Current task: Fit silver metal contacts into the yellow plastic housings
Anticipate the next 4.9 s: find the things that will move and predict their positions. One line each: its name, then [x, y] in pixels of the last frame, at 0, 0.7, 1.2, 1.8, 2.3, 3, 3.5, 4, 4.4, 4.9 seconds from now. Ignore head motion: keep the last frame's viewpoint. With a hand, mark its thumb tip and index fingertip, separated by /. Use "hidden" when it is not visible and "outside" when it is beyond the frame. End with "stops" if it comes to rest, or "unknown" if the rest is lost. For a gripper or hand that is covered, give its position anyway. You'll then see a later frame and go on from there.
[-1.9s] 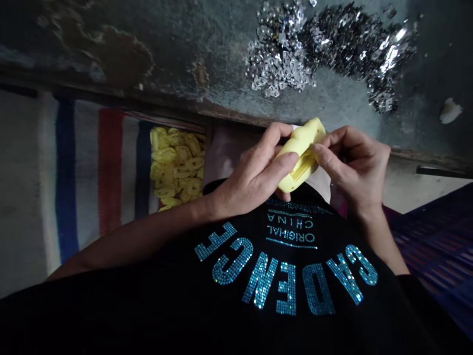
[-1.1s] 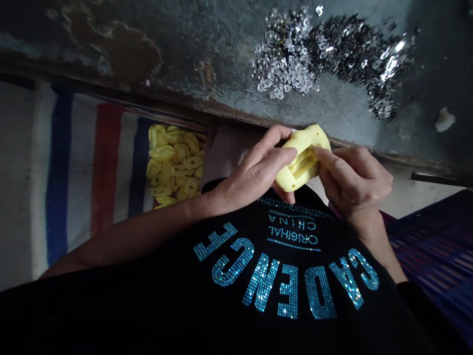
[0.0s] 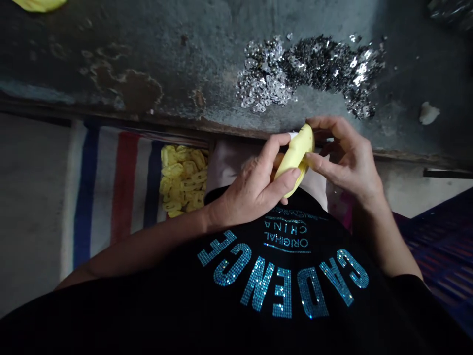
yellow plastic housing: [296, 160] [337, 184] [303, 159] [268, 146] [270, 145] [270, 146] [280, 149] [282, 155] stops
silver metal contact: hidden hidden hidden [279, 135] [278, 135] [279, 137] [288, 141] hidden hidden hidden
silver metal contact: hidden hidden hidden hidden hidden [331, 118] [310, 141] [304, 151] [297, 154] [293, 151]
left hand: [305, 172]/[299, 145] [325, 234]/[343, 174] [301, 201]/[300, 153] [256, 133]/[263, 122] [259, 132]/[264, 124] [259, 138]/[268, 122] [269, 144]/[276, 122] [275, 146]/[283, 128] stops
right hand: [302, 157]/[304, 126] [347, 189]/[369, 144] unknown

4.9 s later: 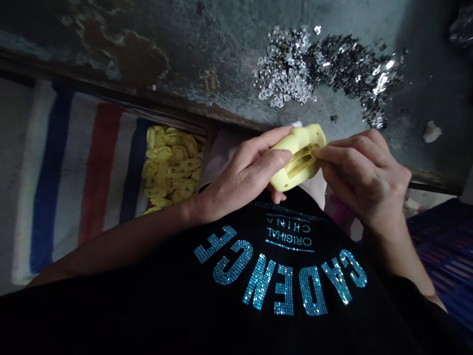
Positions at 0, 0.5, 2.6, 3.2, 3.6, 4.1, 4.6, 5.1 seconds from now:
yellow plastic housing: [298, 158] [316, 153] hidden hidden hidden hidden hidden hidden
yellow plastic housing: outside outside outside [293, 156] [289, 154] [293, 152] [300, 156] [305, 159]
silver metal contact: hidden hidden hidden hidden [362, 127] [349, 137] [341, 149] [335, 149]
left hand: [295, 147]/[301, 128] [330, 184]/[336, 135] outside [299, 151]/[289, 145] [299, 149]/[283, 144] [302, 147]/[286, 139] [309, 152]/[301, 133] [320, 158]/[311, 144]
right hand: [322, 163]/[310, 158] [315, 161]/[325, 122] unknown

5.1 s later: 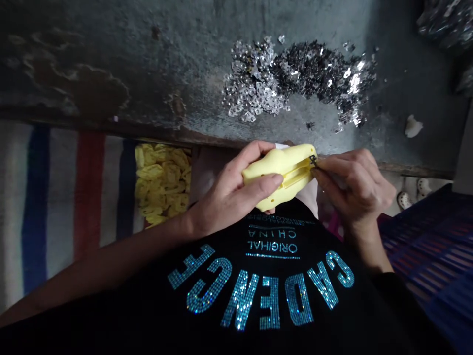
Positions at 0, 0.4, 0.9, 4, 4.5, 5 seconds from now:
yellow plastic housing: [281, 176] [281, 175] [281, 177] hidden [293, 192] [287, 212]

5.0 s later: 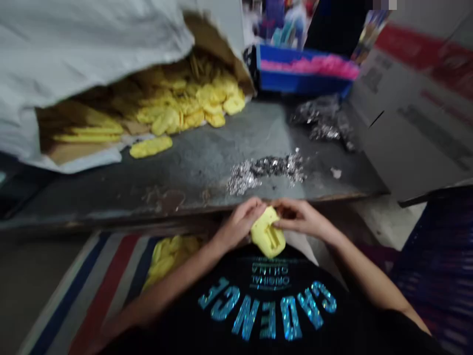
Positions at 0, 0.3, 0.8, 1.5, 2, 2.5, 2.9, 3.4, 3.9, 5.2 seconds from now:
yellow plastic housing: [268, 233] [265, 211] [250, 213] [242, 208] [248, 204] [253, 207] [256, 212] [255, 211] [254, 211] [253, 206]
silver metal contact: hidden hidden [272, 183] [279, 189] [274, 190] [260, 199] [261, 205] stops
left hand: [272, 202]/[262, 212] [260, 194]/[262, 198] [239, 212]/[245, 200] [232, 202]/[240, 197] [240, 197]/[246, 196] [244, 199]/[255, 196] [248, 204]/[258, 198] [251, 205]/[259, 196] [249, 204]/[257, 196] [247, 208]/[253, 192]
right hand: [272, 228]/[268, 212] [273, 207]/[278, 205] [266, 216]/[265, 207] [288, 194]/[282, 196] [277, 193]/[277, 194] [267, 204]/[264, 202] [272, 208]/[264, 208] [272, 214]/[263, 213] [272, 212]/[266, 211] [276, 214]/[262, 208]

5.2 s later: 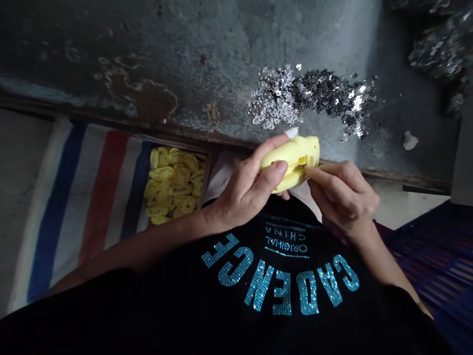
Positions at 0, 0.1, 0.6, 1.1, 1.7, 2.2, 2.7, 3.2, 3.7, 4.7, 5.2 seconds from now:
yellow plastic housing: [291, 162] [291, 160] [290, 160] [292, 158] [293, 162] [302, 159] [306, 164] [301, 159] [304, 161] [300, 160] [299, 162]
silver metal contact: [305, 167] [306, 165] [298, 166] [302, 165] [306, 163] [314, 166] [316, 167] [318, 168] [314, 169] [315, 167] [310, 167]
left hand: [285, 164]/[292, 135] [285, 165]/[291, 135] [283, 169]/[290, 136] [289, 172]/[292, 135] [285, 167]/[291, 133] [294, 180]/[306, 133] [301, 189]/[318, 149] [293, 182]/[298, 142] [298, 184]/[303, 147] [293, 178]/[301, 140] [291, 177]/[299, 143]
right hand: [312, 178]/[303, 169] [313, 178]/[303, 169] [309, 181]/[298, 169] [310, 179]/[301, 167] [325, 171]/[329, 156] [315, 170]/[319, 169] [311, 168]/[316, 177] [315, 172]/[324, 178] [309, 168]/[320, 177] [319, 165]/[322, 173] [314, 170]/[315, 172]

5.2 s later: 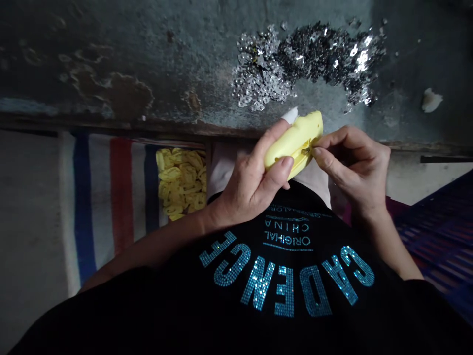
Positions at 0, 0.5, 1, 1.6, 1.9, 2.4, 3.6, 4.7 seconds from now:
silver metal contact: [309, 149] [310, 149] [313, 151] [317, 150] [316, 150] [308, 146] [306, 146] [320, 152]
left hand: [287, 163]/[293, 121] [286, 164]/[292, 120] [294, 168]/[299, 122] [293, 166]/[300, 121] [295, 171]/[303, 123] [290, 160]/[292, 119] [280, 149]/[286, 120] [297, 170]/[301, 126]
right hand: [314, 151]/[316, 153] [314, 151]/[316, 154] [314, 152]/[324, 159] [316, 151]/[328, 159] [312, 149]/[325, 158] [320, 154]/[316, 153] [315, 163]/[302, 152] [319, 150]/[329, 159]

